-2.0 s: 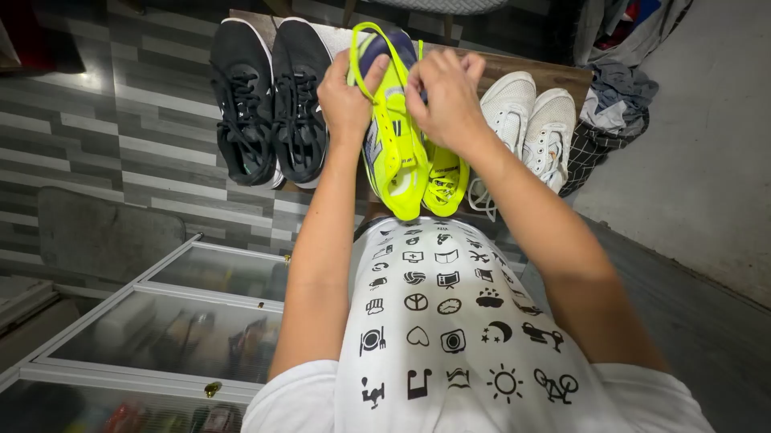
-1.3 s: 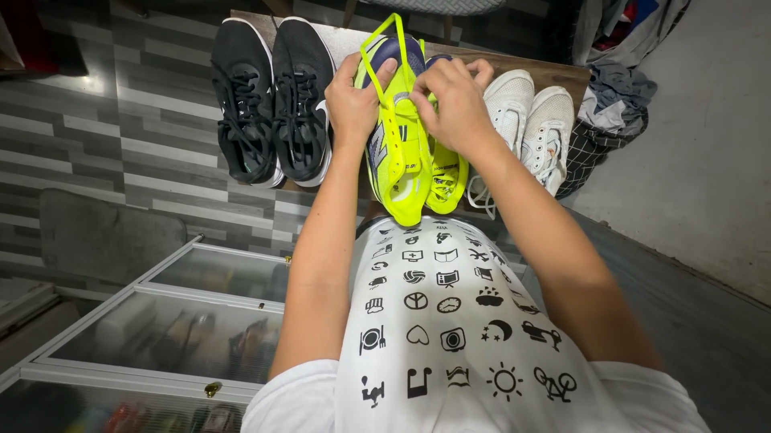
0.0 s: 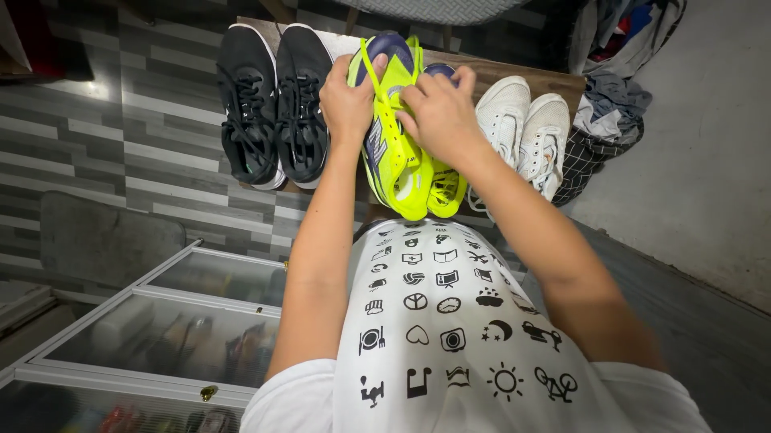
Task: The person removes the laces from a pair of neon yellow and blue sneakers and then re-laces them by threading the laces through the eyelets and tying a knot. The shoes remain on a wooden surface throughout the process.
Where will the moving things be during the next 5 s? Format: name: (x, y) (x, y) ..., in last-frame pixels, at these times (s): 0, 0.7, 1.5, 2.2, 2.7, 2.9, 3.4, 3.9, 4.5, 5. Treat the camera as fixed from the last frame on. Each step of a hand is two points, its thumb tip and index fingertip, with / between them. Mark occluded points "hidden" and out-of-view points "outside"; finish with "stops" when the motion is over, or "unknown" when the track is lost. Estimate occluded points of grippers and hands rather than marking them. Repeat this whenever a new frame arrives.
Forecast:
neon yellow and blue sneaker: (394, 127) (383, 103) (387, 109) (398, 117) (395, 124) (392, 127) (388, 129) (389, 127) (386, 123) (389, 106)
neon yellow shoelace: (378, 87) (373, 83) (375, 76) (394, 90) (397, 98) (399, 95) (397, 97) (407, 77) (386, 95) (380, 89)
left hand: (382, 58)/(360, 61) (358, 32)/(330, 9) (375, 35)/outside (395, 45)/(379, 31) (404, 74)/(381, 39) (401, 80)/(381, 42) (403, 81)/(384, 39) (398, 62)/(377, 42) (390, 53)/(372, 37) (386, 29)/(364, 13)
right hand: (399, 108)/(403, 96) (447, 130)/(454, 111) (394, 108)/(395, 89) (434, 86)/(437, 88) (431, 59)/(432, 69) (429, 64)/(429, 68) (427, 57)/(426, 61) (418, 97)/(424, 84) (392, 132)/(391, 122) (398, 133)/(400, 132)

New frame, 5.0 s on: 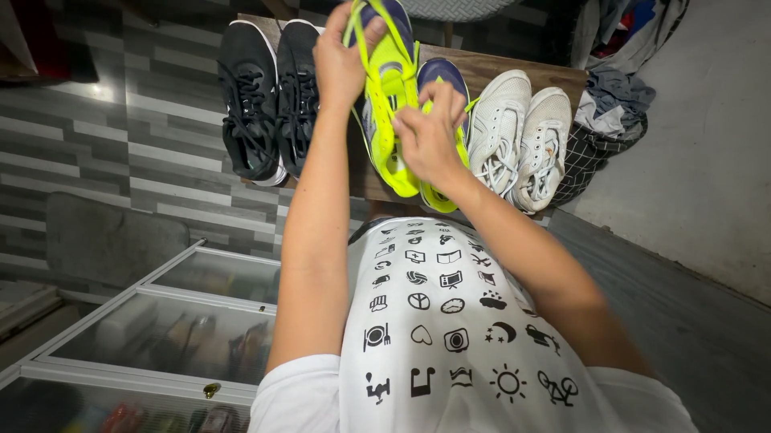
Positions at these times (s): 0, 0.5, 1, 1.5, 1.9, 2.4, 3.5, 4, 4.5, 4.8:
neon yellow and blue sneaker: (388, 99) (384, 98) (393, 116) (395, 128) (396, 125) (402, 124) (402, 124) (402, 124) (402, 124) (405, 113)
neon yellow shoelace: (378, 82) (374, 152) (402, 102) (404, 96) (415, 81) (418, 21) outside (397, 72) (384, 57) (387, 72)
left hand: (384, 21)/(363, 4) (371, 22)/(348, 6) (395, 48)/(378, 30) (383, 62)/(375, 43) (397, 66)/(396, 43) (419, 4)/(430, 20) outside outside unknown
right hand: (397, 127)/(399, 126) (403, 244)/(392, 243) (425, 95)/(429, 85) (418, 93)/(417, 78) (415, 85)/(418, 80) outside outside (405, 27)/(412, 4) (426, 79)/(423, 72) (419, 84)/(417, 76)

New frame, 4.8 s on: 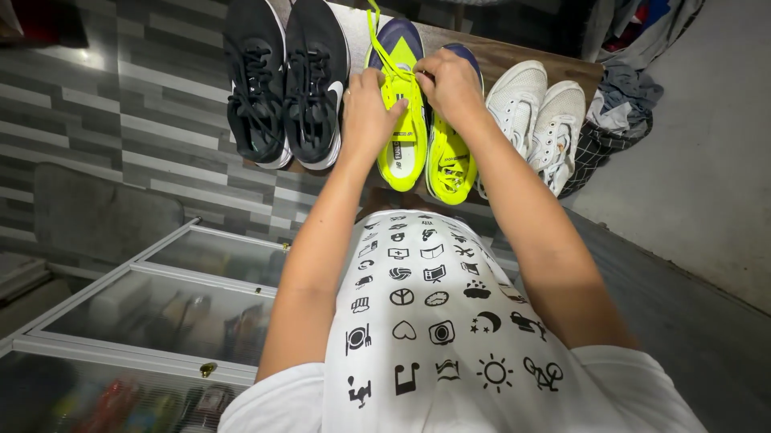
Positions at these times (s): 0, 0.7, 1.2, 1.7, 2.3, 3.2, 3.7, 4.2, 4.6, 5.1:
neon yellow shoelace: (385, 60) (383, 60) (435, 86) (412, 69) (419, 68) (392, 66) (399, 59) (400, 76) (402, 68) (428, 34)
left hand: (401, 100)/(379, 74) (390, 85)/(391, 74) (401, 77)/(402, 71) (390, 68)/(392, 64) (405, 77)/(404, 71) (362, 55)/(364, 39) (388, 82)/(387, 77) (398, 98)/(399, 101) (394, 76)/(390, 80) (422, 27)/(420, 26)
right hand: (418, 75)/(417, 66) (406, 81)/(410, 71) (443, 92)/(452, 74) (421, 103)/(432, 106) (414, 109)/(425, 99) (430, 100)/(437, 101) (417, 99)/(430, 92) (421, 83)/(426, 83) (414, 74)/(429, 75) (432, 33)/(422, 38)

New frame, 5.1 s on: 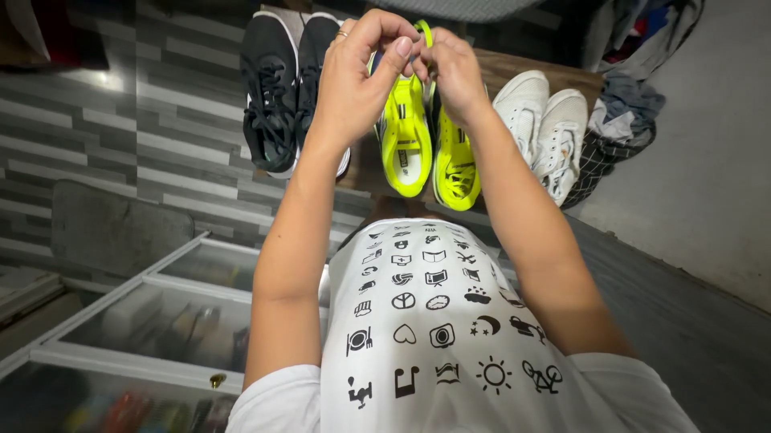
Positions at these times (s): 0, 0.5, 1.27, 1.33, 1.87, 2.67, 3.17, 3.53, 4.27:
neon yellow and blue sneaker: (404, 118) (404, 118) (404, 118) (404, 118) (404, 118) (404, 118) (391, 111) (388, 106) (388, 101)
neon yellow shoelace: (419, 48) outside outside (396, 4) (393, 19) (412, 43) (398, 73) (410, 84) (363, 55)
left hand: (409, 41)/(408, 41) outside outside outside outside outside (391, 80)/(393, 75) (379, 87)/(371, 66) (390, 98)/(374, 76)
right hand: (425, 48)/(416, 52) outside outside outside outside/(392, 6) outside (425, 77)/(421, 64) (465, 80)/(466, 50) (391, 72)/(395, 68)

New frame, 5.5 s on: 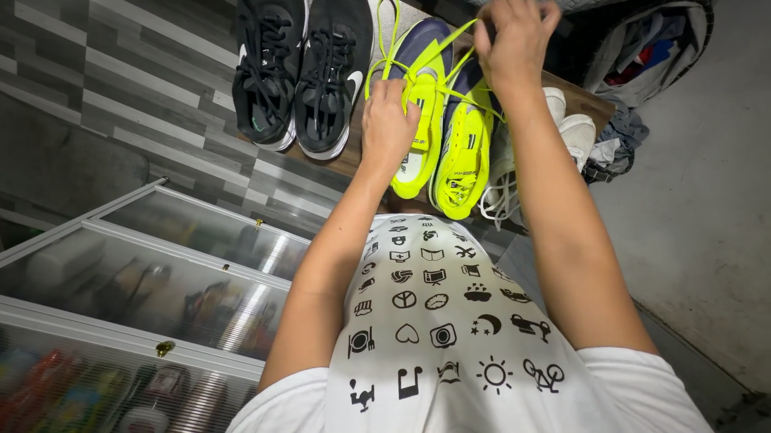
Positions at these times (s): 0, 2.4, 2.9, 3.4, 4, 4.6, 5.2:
neon yellow and blue sneaker: (420, 111) (428, 129) (428, 129) (428, 129) (436, 111) (436, 108) (442, 109)
neon yellow shoelace: (440, 66) (574, 90) outside (460, 97) (429, 64) (443, 63) (445, 88)
left hand: (408, 104)/(402, 82) outside outside (357, 146)/(352, 138) (439, 107)/(418, 86) (433, 102)/(417, 88) (436, 100)/(423, 86)

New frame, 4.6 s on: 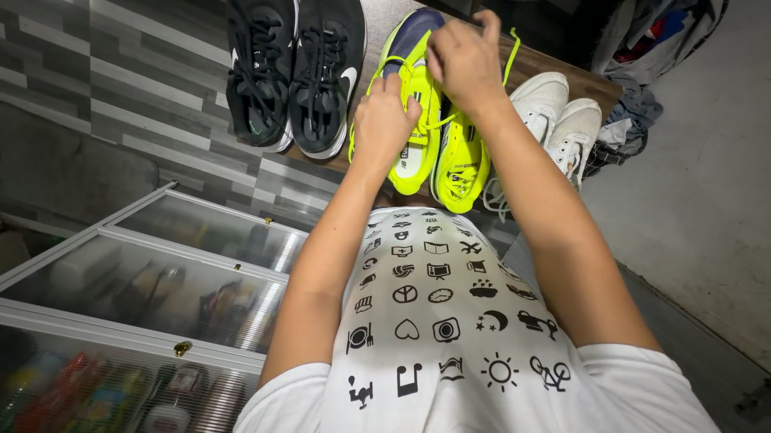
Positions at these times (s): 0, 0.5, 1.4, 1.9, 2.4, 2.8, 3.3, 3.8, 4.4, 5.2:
neon yellow and blue sneaker: (413, 106) (419, 106) (432, 143) stops
neon yellow shoelace: (416, 63) (420, 86) (434, 79) (475, 49) (478, 59) outside (501, 60) outside (495, 22) (522, 59)
left hand: (411, 100)/(395, 88) (413, 98)/(400, 85) (430, 56)/(440, 55) outside unknown
right hand: (437, 46)/(441, 41) (432, 128)/(431, 125) (450, 84)/(458, 81) (530, 28)/(521, 21) outside outside outside (502, 25)/(487, 20) (481, 79)/(481, 74) (549, 29)/(553, 27)

